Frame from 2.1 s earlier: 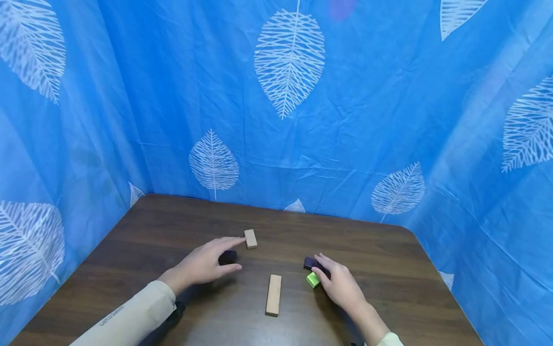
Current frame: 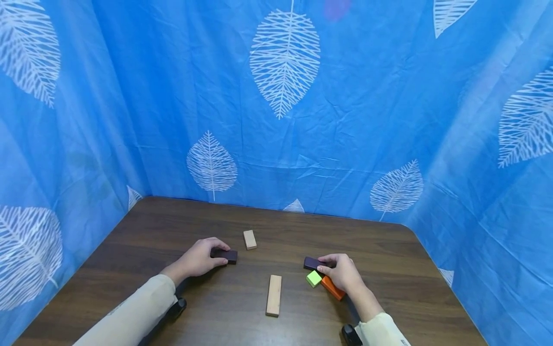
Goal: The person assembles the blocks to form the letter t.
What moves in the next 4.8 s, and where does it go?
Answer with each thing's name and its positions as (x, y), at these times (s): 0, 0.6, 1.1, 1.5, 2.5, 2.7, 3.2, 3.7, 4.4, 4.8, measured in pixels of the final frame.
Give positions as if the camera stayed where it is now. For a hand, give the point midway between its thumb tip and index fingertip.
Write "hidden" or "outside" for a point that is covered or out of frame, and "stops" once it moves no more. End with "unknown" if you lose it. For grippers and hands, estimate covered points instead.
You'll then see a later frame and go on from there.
dark purple block: (226, 257) (245, 258) (259, 264) (265, 266) (268, 269) stops
left hand: (230, 257) (249, 260) (264, 265) (270, 267) (276, 273) stops

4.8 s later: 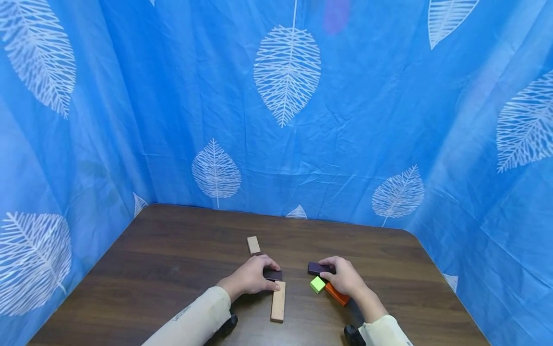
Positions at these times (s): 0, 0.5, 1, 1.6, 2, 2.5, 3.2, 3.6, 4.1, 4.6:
dark purple block: (320, 269) (313, 267) (301, 274) (293, 276) stops
left hand: (281, 282) (282, 282) (282, 282) (282, 282) (282, 281) (284, 282) (283, 279) (271, 256) (260, 253) (283, 275)
right hand: (322, 271) (314, 269) (303, 275) (295, 279) (293, 280) (287, 281) stops

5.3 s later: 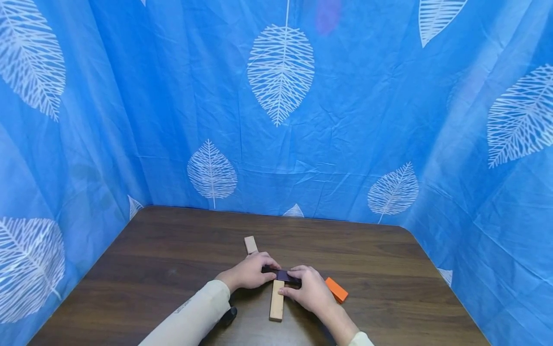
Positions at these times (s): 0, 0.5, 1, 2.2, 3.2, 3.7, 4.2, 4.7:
short light wooden block: (251, 245) (251, 245) (252, 245) (275, 257) (280, 261) stops
left hand: (280, 275) (272, 255) (253, 245) (276, 257) (283, 260) (283, 275) stops

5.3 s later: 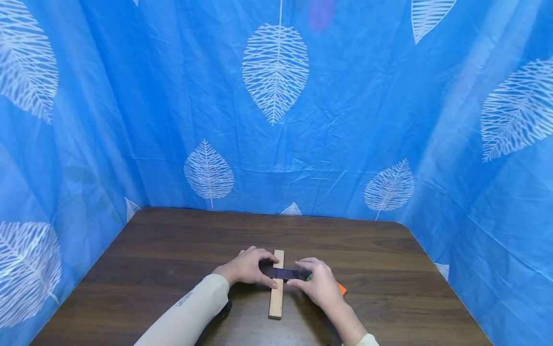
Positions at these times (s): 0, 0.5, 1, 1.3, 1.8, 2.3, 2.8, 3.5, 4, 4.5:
lime green cube: (308, 278) (308, 278) (308, 278) (308, 278) (312, 279) (305, 293) (287, 322) (274, 327) stops
right hand: (293, 275) (321, 286) (317, 285) (315, 282) (313, 284) (304, 300) (287, 332) (274, 339) stops

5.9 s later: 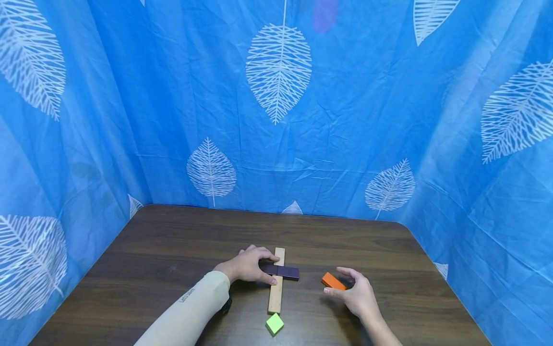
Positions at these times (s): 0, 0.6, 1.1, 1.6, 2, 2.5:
orange block: (334, 283) (334, 283) (329, 287) (318, 303) (308, 318) (300, 329)
right hand: (333, 281) (335, 286) (330, 290) (319, 306) (308, 321) (300, 334)

